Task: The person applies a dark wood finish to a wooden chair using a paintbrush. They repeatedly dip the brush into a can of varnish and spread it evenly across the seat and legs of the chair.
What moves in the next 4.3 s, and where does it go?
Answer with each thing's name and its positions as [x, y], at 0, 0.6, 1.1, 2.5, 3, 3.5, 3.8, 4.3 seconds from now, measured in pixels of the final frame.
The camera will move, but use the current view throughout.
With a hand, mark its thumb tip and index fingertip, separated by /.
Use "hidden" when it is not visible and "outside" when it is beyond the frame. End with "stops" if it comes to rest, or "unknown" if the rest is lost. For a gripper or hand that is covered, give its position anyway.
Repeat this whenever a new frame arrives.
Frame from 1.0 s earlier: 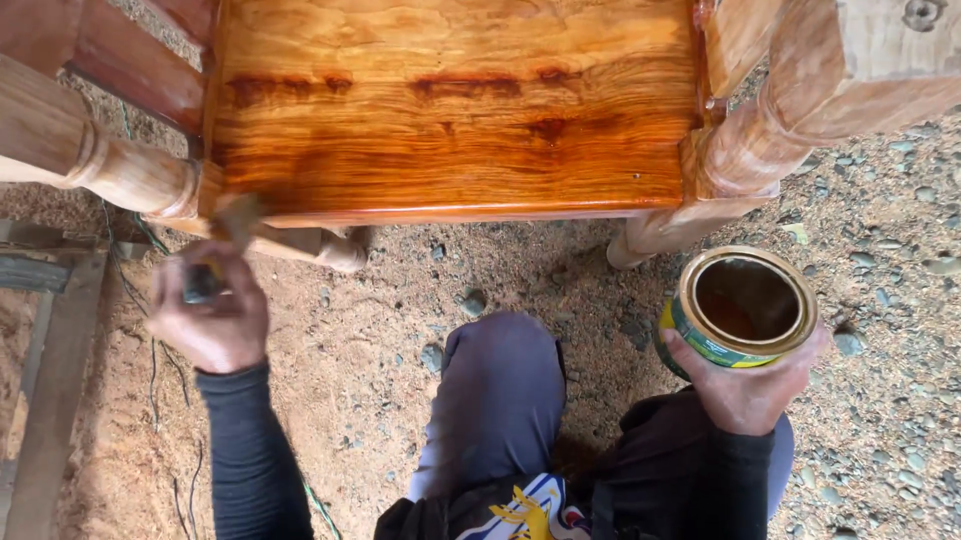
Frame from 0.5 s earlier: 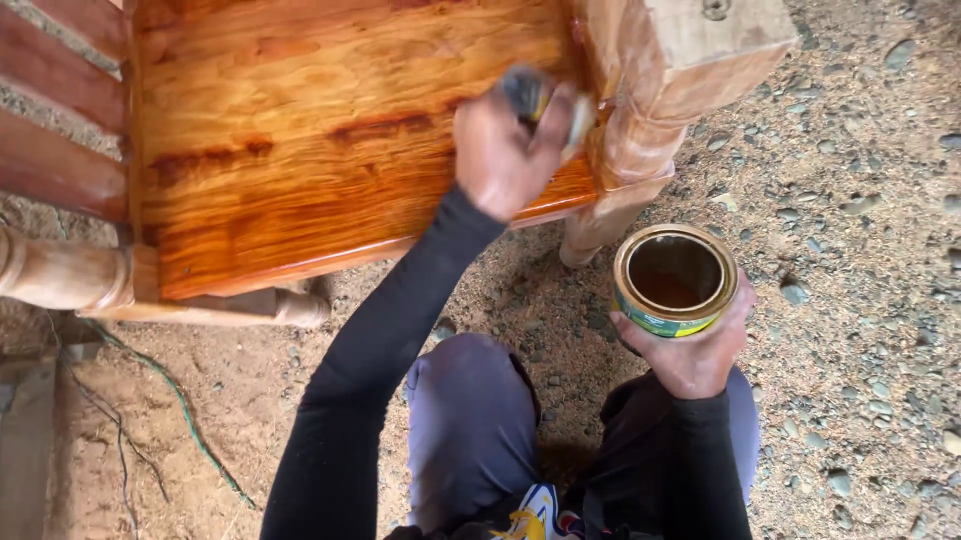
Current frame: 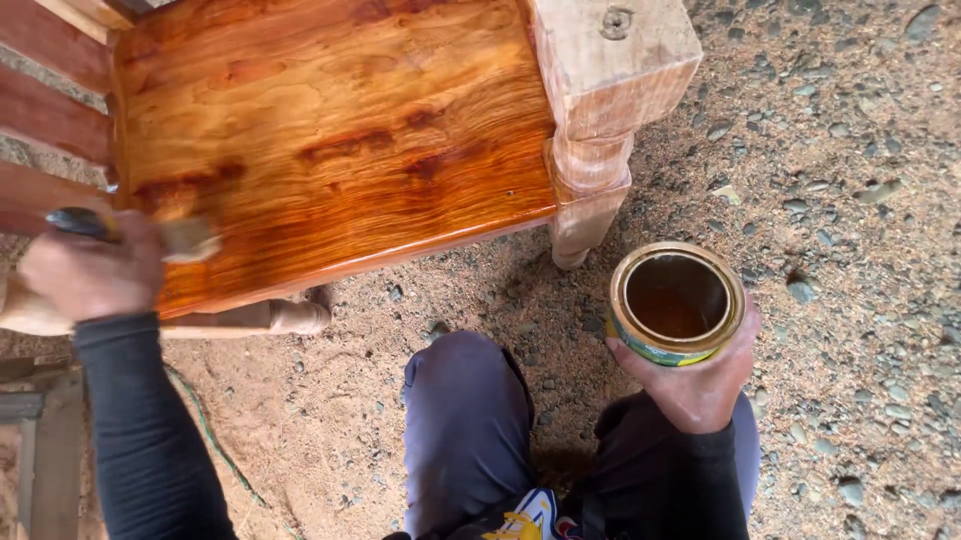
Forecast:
black and yellow handled paintbrush: [138, 231] [489, 26] [532, 99] [164, 4] outside [324, 110] [416, 103] [357, 211]
left hand: [133, 209]/[130, 224] [489, 39]/[488, 39] [517, 115]/[540, 113] [194, 13]/[183, 0] outside [347, 116]/[340, 113] [408, 136]/[408, 122] [408, 256]/[365, 184]
right hand: [612, 341]/[688, 276] [613, 318]/[706, 259] [608, 319]/[705, 257] unknown

